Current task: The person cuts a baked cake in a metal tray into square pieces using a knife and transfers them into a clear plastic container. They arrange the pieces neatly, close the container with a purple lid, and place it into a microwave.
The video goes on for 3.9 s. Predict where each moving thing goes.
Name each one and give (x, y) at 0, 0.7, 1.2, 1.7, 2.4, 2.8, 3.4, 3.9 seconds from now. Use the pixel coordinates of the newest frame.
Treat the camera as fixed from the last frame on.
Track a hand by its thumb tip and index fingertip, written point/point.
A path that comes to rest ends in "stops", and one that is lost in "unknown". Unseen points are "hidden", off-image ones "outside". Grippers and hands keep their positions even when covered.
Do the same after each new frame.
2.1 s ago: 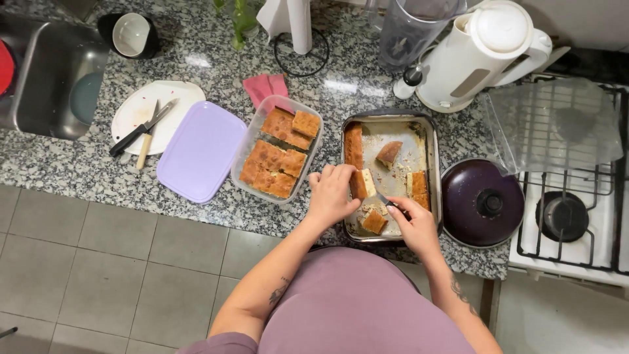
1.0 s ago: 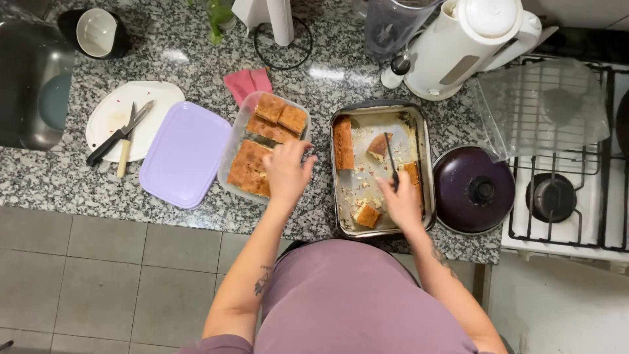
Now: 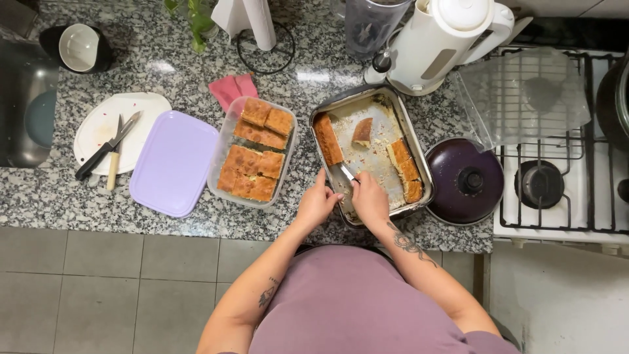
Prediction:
black-handled knife: (352, 178) (335, 173) (348, 178) (362, 184) (364, 179) (369, 167) hidden hidden
long cake slice: (327, 140) (319, 141) (317, 143) (332, 160) (317, 154) (328, 160) (374, 153) (378, 167)
left hand: (341, 194)/(323, 170) (342, 197)/(321, 172) (341, 198)/(321, 174) (273, 162)/(263, 152) (323, 153)/(316, 138) (326, 154)/(322, 143) (366, 153)/(364, 129) (363, 131)/(362, 132)
right hand: (353, 183)/(357, 178) (336, 180)/(340, 173) (316, 157)/(332, 156) (345, 157)/(350, 171) (347, 192)/(360, 171) (377, 176)/(372, 157) (371, 149)/(374, 131) (368, 154)/(372, 136)

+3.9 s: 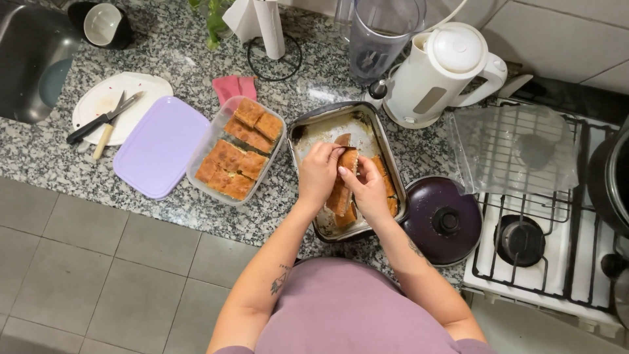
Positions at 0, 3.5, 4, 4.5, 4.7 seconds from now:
long cake slice: (343, 183) (358, 176) (361, 176) (368, 170) (386, 180)
left hand: (341, 147)/(341, 149) (343, 178)/(345, 176) (342, 180)/(344, 176) (350, 186)/(352, 181) (320, 206)/(318, 192)

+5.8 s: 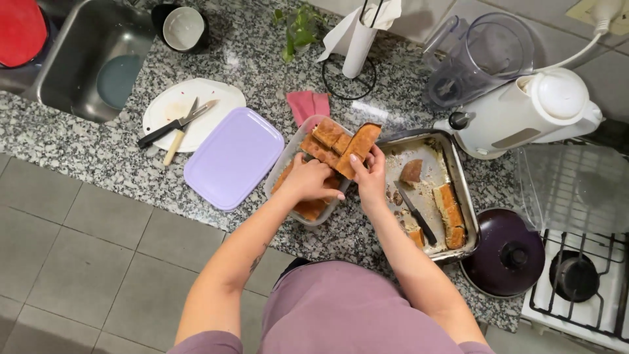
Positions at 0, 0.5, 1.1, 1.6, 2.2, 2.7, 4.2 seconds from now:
long cake slice: (358, 150) (325, 160) (319, 163) (317, 161) (322, 167) stops
small cake piece: (444, 197) (444, 197) (444, 197) (444, 197) (444, 197) (443, 190) (430, 205)
left hand: (346, 195)/(328, 178) (315, 183)/(311, 172) (300, 159)/(304, 148) (306, 161)/(308, 151) (328, 197)/(318, 164) (384, 240)/(385, 231) (444, 203)/(433, 192)
right hand: (353, 154)/(370, 142) (324, 175)/(329, 148) (330, 176)/(330, 158) (308, 200)/(320, 164) (402, 192)/(414, 175) (451, 201)/(450, 183) (445, 205)/(446, 196)

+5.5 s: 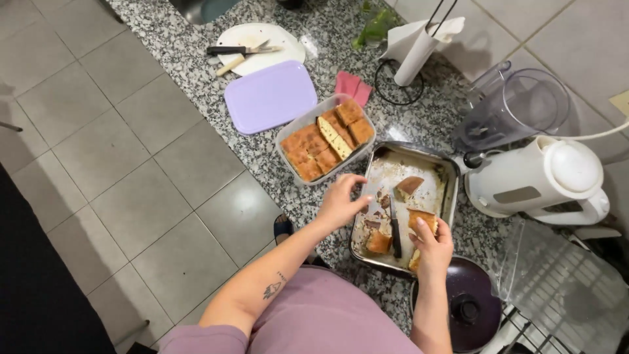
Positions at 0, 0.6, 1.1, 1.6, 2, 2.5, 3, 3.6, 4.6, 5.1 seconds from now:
small cake piece: (423, 222) (323, 126) (283, 127) (277, 125) (283, 120) (292, 129) stops
small cake piece: (423, 239) (423, 239) (423, 239) (423, 239) (423, 239) (423, 239) (424, 238) (418, 245) (326, 129) (310, 124)
left hand: (370, 197)/(367, 182) (296, 168)/(286, 130) (294, 165)/(286, 137) (290, 169)/(280, 145) (288, 155)/(276, 128) (289, 130)/(285, 126) (346, 161)/(345, 158) (370, 239)/(375, 229) (329, 181)/(321, 130) (322, 174)/(319, 135)
right hand: (418, 219)/(430, 214) (316, 133)/(319, 117) (294, 132)/(283, 118) (290, 141)/(276, 126) (343, 149)/(336, 130) (438, 221)/(440, 210) (432, 239)/(437, 227) (418, 252)/(423, 232) (333, 129)/(322, 111) (312, 115)/(302, 105)

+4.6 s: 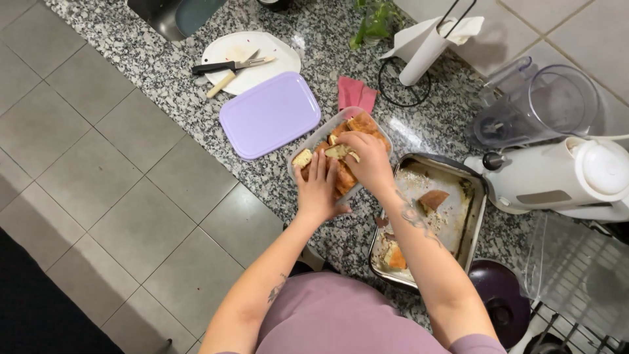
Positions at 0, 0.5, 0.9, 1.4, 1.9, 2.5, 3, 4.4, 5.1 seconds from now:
small cake piece: (337, 151) (316, 144) (318, 141) stops
small corner cake piece: (442, 272) (442, 272) (442, 272) (442, 272) (439, 276) (451, 223) (357, 120) (355, 126) (355, 126)
left hand: (351, 212)/(335, 159) (341, 203)/(332, 162) (318, 203)/(314, 187) (343, 212)/(344, 202) (385, 276)/(388, 269) (360, 210)/(358, 194) (348, 159)/(336, 127) (365, 151)/(359, 127) (369, 266)/(371, 252)
right hand: (349, 157)/(336, 142) (322, 141)/(311, 133) (305, 167)/(307, 141) (411, 189)/(418, 176) (445, 291)/(444, 266) (445, 232)/(446, 217) (362, 132)/(358, 118) (448, 211)/(440, 195) (405, 268)/(414, 242)

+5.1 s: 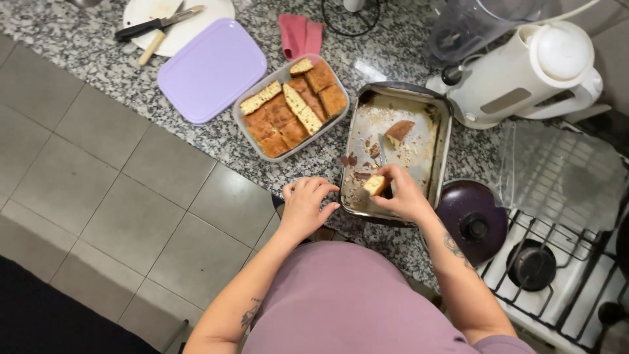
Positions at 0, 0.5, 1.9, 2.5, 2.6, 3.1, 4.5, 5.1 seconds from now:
small square cake piece: (375, 185) (375, 133) (326, 99) (308, 71) (288, 68) (284, 83) stops
left hand: (336, 205)/(336, 191) (280, 108)/(271, 94) (284, 86)/(287, 85) (264, 79)/(255, 65) (266, 80)/(255, 70) (262, 85)/(258, 72) (274, 96)/(270, 93) (278, 93)/(273, 93)
right hand: (374, 201)/(379, 174) (359, 140)/(374, 116) (312, 89)/(326, 80) (293, 74)/(303, 48) (276, 74)/(277, 45) (287, 82)/(275, 68) (285, 78)/(271, 65) (283, 77)/(274, 74)

